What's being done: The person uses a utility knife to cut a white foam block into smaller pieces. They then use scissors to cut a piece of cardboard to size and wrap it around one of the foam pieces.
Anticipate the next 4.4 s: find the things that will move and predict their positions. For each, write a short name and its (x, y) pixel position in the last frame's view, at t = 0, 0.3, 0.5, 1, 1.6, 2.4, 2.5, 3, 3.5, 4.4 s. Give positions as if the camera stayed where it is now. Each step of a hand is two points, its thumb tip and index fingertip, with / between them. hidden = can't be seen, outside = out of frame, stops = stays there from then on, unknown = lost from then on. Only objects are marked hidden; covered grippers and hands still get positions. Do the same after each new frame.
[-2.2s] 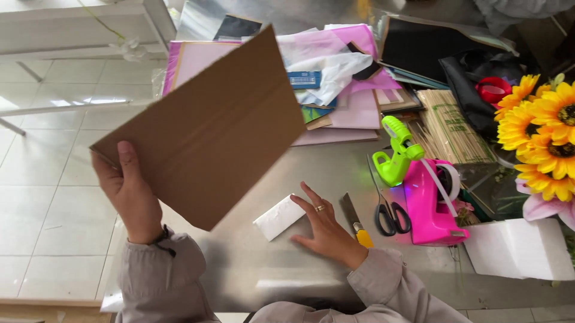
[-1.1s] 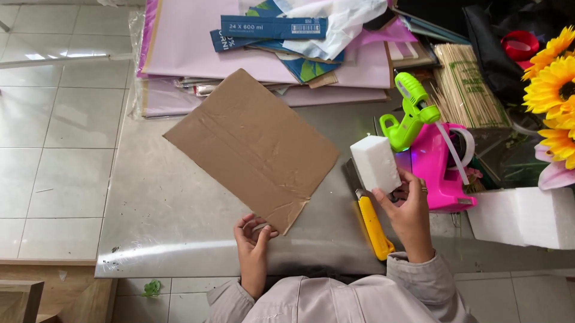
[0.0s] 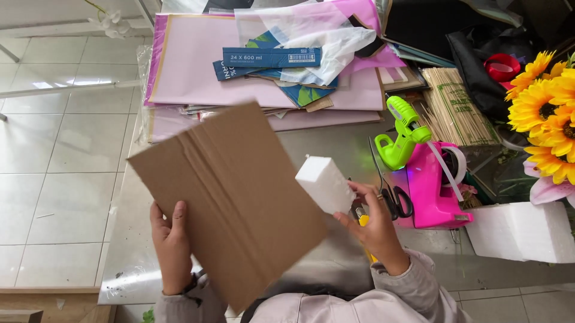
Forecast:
brown cardboard sheet: (229, 202) (259, 225) (280, 226) (282, 217) (270, 125) (289, 145) (293, 142) (323, 150) (331, 145) (323, 193)
small white foam block: (325, 185) (318, 195) (320, 193) (319, 201) (301, 163) (300, 181) (296, 186) (271, 213) (272, 218) (254, 209)
left hand: (181, 204)/(175, 191) (211, 199)/(204, 186) (238, 171)/(226, 153) (248, 161)/(213, 145) (199, 166)/(199, 147) (189, 205)/(210, 175) (194, 206)/(216, 175) (247, 280)/(235, 192) (273, 265)/(236, 201) (269, 245)/(208, 206)
right hand: (338, 214)/(349, 184) (330, 222)/(338, 193) (331, 221)/(340, 193) (329, 224)/(337, 197) (321, 199)/(333, 159) (334, 196)/(329, 175) (332, 196)/(327, 178) (317, 207)/(304, 202) (320, 215)/(318, 202) (358, 206)/(367, 194)

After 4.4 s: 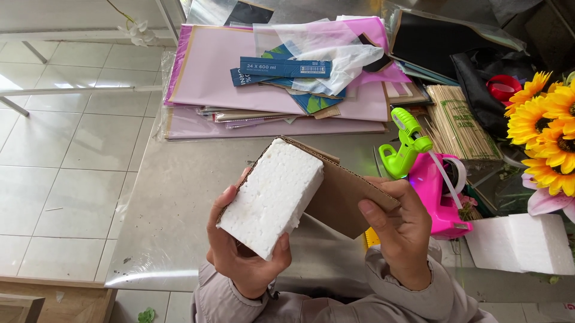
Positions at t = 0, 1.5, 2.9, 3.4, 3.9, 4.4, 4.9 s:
brown cardboard sheet: (332, 193) (317, 160) (255, 153) (281, 131) (290, 155) (290, 176) (285, 174)
small white foam block: (271, 197) (285, 205) (328, 187) (189, 151) (208, 167) (211, 169) (210, 191)
left hand: (283, 231)/(230, 191) (250, 253)/(254, 183) (335, 211)/(319, 139) (193, 143)/(196, 134) (205, 156)/(212, 156) (212, 164)/(199, 170) (213, 182)/(198, 192)
right hand: (365, 205)/(375, 194) (283, 251)/(318, 204) (344, 187)/(336, 152) (371, 169)/(413, 135) (358, 180)/(362, 182) (349, 205)/(349, 203) (315, 237)/(310, 216)

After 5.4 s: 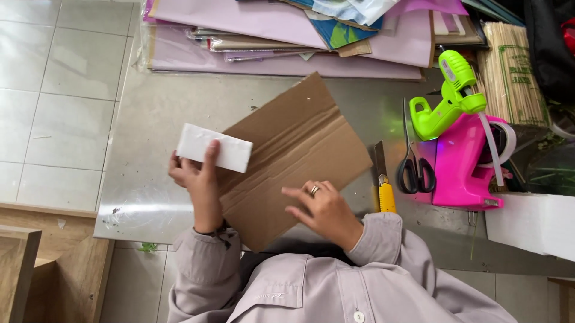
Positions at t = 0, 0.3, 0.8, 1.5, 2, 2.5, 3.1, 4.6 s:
brown cardboard sheet: (283, 161) (311, 150) (303, 181) (319, 188) (322, 184) (318, 158) stops
small white foam block: (215, 148) (251, 148) (270, 156) (279, 172) (273, 166) (248, 136) (260, 130) (258, 130)
yellow utility knife: (385, 187) (385, 187) (385, 187) (385, 187) (385, 187) (385, 187) (385, 187) (395, 195)
left hand: (219, 138)/(195, 147) (257, 155)/(234, 144) (219, 167)/(231, 158) (225, 190)/(242, 154) (279, 185)/(239, 154) (245, 139)/(227, 145) (257, 138)/(245, 122) (268, 151)/(244, 121)
right hand: (285, 212)/(282, 189) (268, 185)/(279, 137) (302, 157)/(290, 121) (316, 167)/(297, 129) (309, 161)/(295, 127) (281, 150)/(277, 136) (282, 148)/(277, 138) (389, 208)/(393, 199)

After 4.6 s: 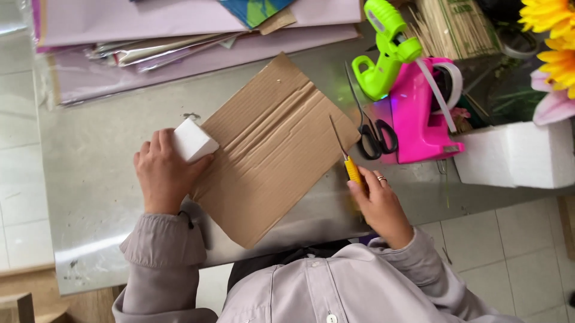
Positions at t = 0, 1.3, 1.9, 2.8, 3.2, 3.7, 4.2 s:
small white foam block: (193, 141) (193, 141) (192, 142) (200, 141) (201, 142) (204, 141) (205, 138)
yellow utility knife: (352, 169) (357, 212) (532, 225) (509, 190) stops
black-handled scissors: (368, 121) (368, 121) (368, 121) (363, 113) (371, 117) (330, 168) (239, 158)
left hand: (211, 159)/(174, 135) (211, 156)/(171, 138) (210, 160)/(170, 140) (206, 168)/(180, 138) (207, 170)/(180, 140) (205, 166)/(183, 143) (200, 163)/(183, 141)
right hand: (350, 182)/(354, 171) (361, 224)/(353, 200) (529, 224)/(533, 220) (371, 131)/(373, 112) (364, 124)/(375, 111) (319, 168)/(310, 140) (238, 156)/(219, 139)

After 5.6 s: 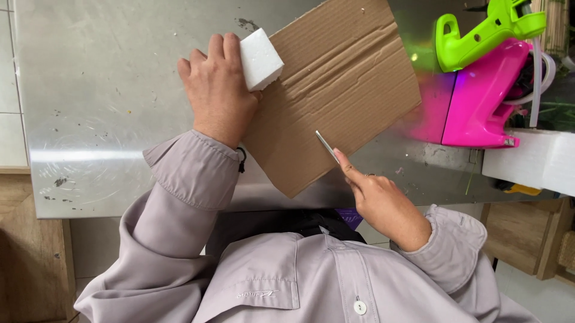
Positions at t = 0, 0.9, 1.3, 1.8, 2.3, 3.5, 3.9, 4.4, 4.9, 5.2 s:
brown cardboard sheet: (323, 90) (323, 90) (327, 97) (337, 84) (296, 103) (356, 32) (345, 9) (346, 49) (359, 82) (343, 106)
small white foam block: (259, 59) (256, 60) (256, 58) (257, 58) (255, 53) (260, 82) (268, 76) (276, 103) (276, 75) (271, 59)
black-handled scissors: (334, 154) (429, 106) (429, 117) (428, 132) (428, 145) stops
left hand: (242, 92)/(232, 55) (250, 100)/(230, 54) (279, 77)/(237, 38) (272, 64)/(238, 50) (275, 59)/(238, 38) (287, 47)/(263, 20) (288, 33)/(259, 3) (263, 73)/(259, 39) (287, 67)/(242, 75) (291, 56)/(252, 43)
right hand: (354, 186)/(334, 152) (429, 129)/(432, 108) (384, 41)/(405, 18) (384, 24)/(403, 15) (316, 69)/(339, 75) (275, 142)/(274, 143) (279, 119)/(280, 110) (284, 134)/(280, 83) (278, 106)/(292, 58) (267, 119)/(292, 49)

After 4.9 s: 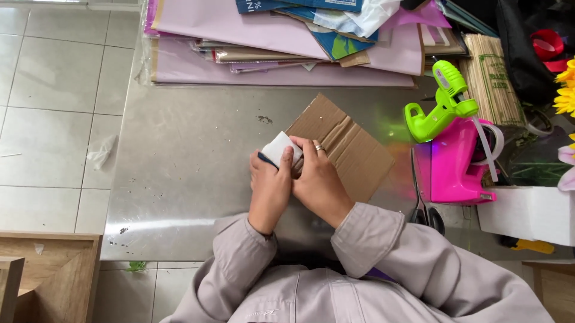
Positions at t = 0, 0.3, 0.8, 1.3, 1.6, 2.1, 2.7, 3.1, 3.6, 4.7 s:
brown cardboard sheet: (341, 153) (332, 169) (315, 180) (320, 183) (321, 183) (325, 176) (323, 170) (323, 173) (325, 175) (325, 180)
small white foam block: (281, 150) (278, 140) (275, 140) (276, 142) (276, 141) (278, 141) (279, 139) (278, 139) (281, 139) (276, 142)
black-handled scissors: (420, 202) (420, 202) (420, 202) (417, 204) (414, 209) (304, 178) (302, 181) (310, 196) (326, 223) (410, 185)
left hand: (287, 145)/(259, 151) (290, 137)/(266, 131) (291, 137)/(273, 124) (289, 136)/(269, 126) stops
right hand: (283, 170)/(292, 138) (274, 178)/(292, 133) (351, 178)/(358, 152) (412, 217)/(431, 205) (405, 219)/(413, 212) (311, 187)/(302, 165) (305, 181)/(295, 166) (315, 203)/(303, 186) (330, 228)/(319, 207) (410, 202)/(409, 179)

